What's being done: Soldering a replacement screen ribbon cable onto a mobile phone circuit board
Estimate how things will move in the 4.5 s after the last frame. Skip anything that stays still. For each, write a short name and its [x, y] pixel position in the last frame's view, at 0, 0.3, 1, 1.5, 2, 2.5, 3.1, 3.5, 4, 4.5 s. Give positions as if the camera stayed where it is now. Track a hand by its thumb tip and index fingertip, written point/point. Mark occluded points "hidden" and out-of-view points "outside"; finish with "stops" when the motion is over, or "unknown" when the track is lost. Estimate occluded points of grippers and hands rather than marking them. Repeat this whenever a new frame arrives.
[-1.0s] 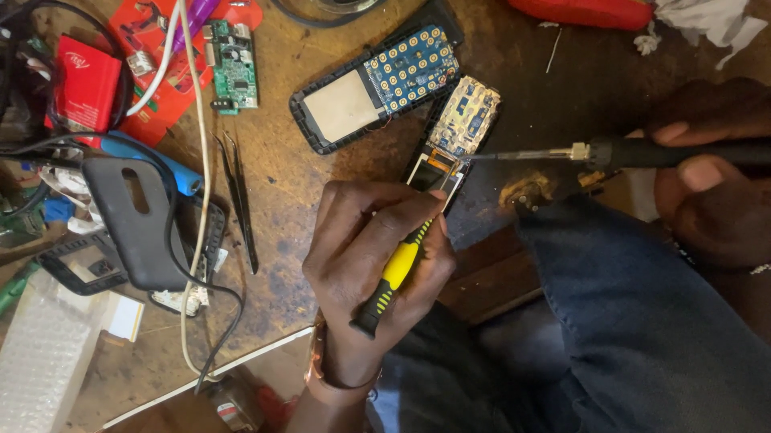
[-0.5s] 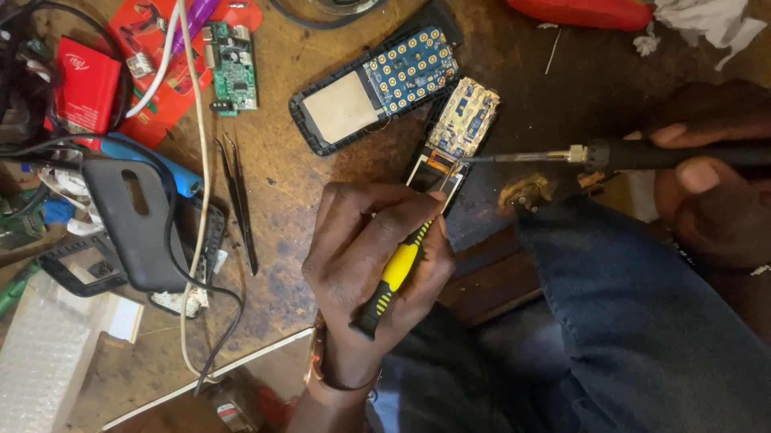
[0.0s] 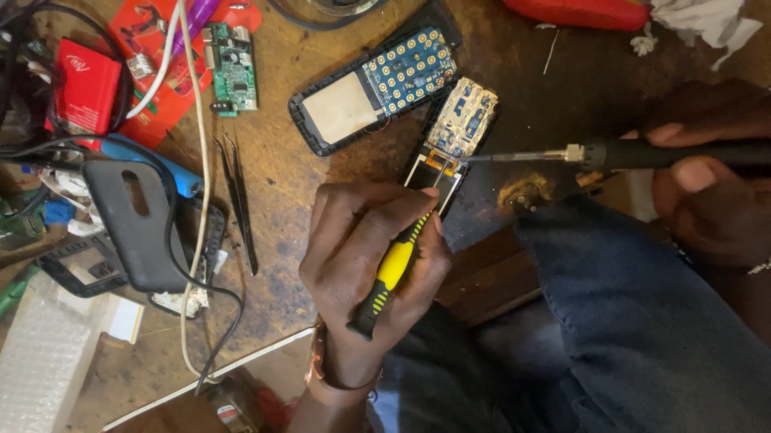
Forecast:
yellow and black screwdriver: [396, 261] [396, 259] [394, 260] [395, 258] [385, 256] [387, 255] [386, 256] [387, 255] [386, 256] [366, 255]
left hand: [435, 212]/[431, 199] [432, 209]/[431, 197] [431, 209]/[430, 196] [431, 209]/[429, 198] [421, 202]/[417, 192] [422, 201]/[419, 192] [422, 203]/[419, 194] [422, 201]/[419, 192] [422, 203]/[420, 191] [401, 203]/[393, 189]
right hand: [680, 155]/[641, 135] [686, 155]/[659, 136] [677, 155]/[647, 135] [676, 157]/[638, 140] [677, 159]/[643, 136] [674, 158]/[643, 133] [672, 154]/[644, 130] [669, 158]/[643, 132] [664, 154]/[636, 134] [665, 156]/[644, 126]

